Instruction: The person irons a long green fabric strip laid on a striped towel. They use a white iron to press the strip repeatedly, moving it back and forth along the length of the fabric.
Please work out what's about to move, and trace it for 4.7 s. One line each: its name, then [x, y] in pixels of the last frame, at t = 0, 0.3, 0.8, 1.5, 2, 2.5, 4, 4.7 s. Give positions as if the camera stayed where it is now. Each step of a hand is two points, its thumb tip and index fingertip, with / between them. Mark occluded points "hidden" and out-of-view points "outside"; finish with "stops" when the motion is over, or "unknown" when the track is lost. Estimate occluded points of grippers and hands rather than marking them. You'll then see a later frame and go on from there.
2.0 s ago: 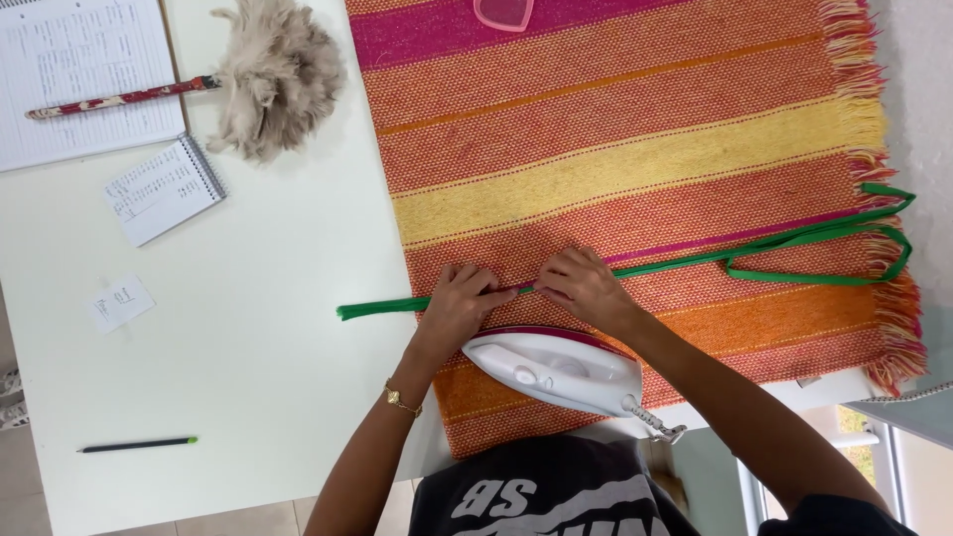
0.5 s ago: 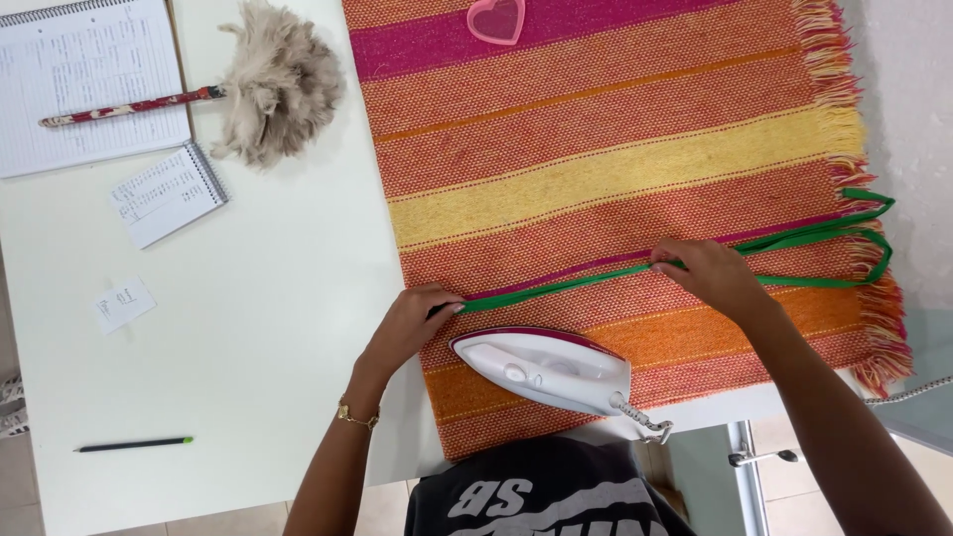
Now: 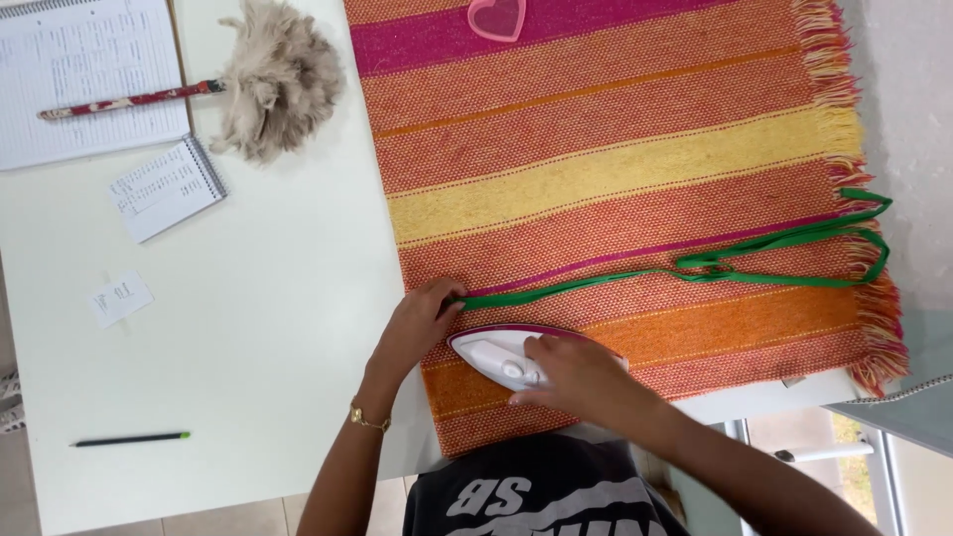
white clothes iron: [539, 365] [582, 371] [632, 340] [623, 327] [618, 324] [608, 321] [570, 320] [551, 319]
left hand: [462, 306]/[467, 296] [491, 308]/[492, 299] [523, 303]/[516, 300] [520, 300]/[515, 298] [497, 303]/[493, 302] [494, 299]/[489, 301] [455, 302]/[448, 304] [447, 299]/[440, 303]
right hand: [513, 402]/[531, 365] [564, 399]/[573, 370] [603, 357]/[625, 342] [597, 346]/[614, 330] [593, 340]/[609, 325] [584, 337]/[596, 319] [545, 339]/[561, 320] [522, 338]/[540, 319]

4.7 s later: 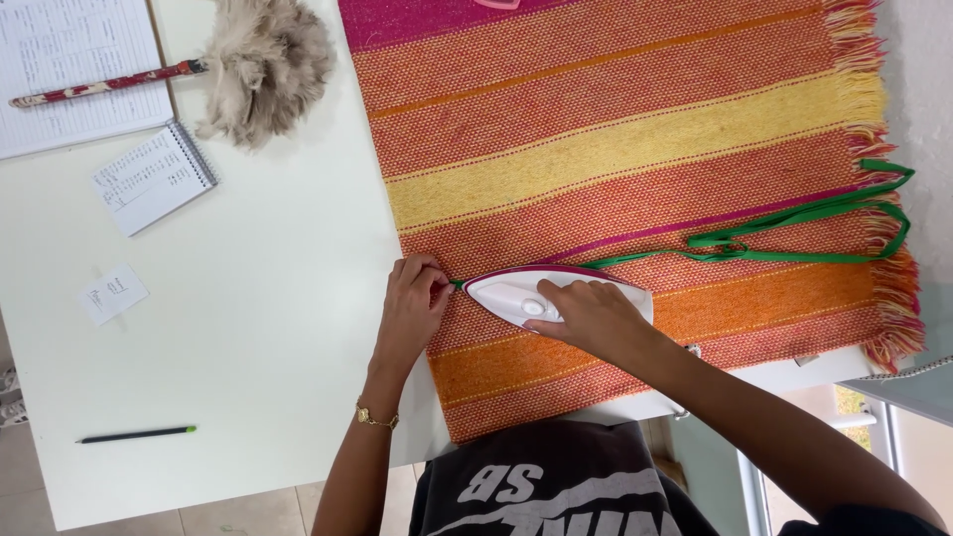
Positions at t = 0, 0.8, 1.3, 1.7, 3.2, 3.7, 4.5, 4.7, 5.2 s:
white clothes iron: [558, 302] [532, 311] [525, 318] [524, 317] [518, 323] [515, 327] [522, 332] [525, 325] [709, 317]
left hand: [451, 285]/[444, 290] [343, 324]/[318, 300] [342, 326]/[312, 300] [350, 327]/[319, 306] [342, 327]/[320, 307] [342, 327]/[322, 306] stops
right hand: [530, 323]/[547, 302] [502, 323]/[519, 299] [497, 325]/[520, 300] [497, 324]/[522, 300] [518, 333]/[546, 294] [517, 337]/[523, 279] [523, 337]/[509, 274] [506, 346]/[501, 295] [723, 348]/[751, 309]

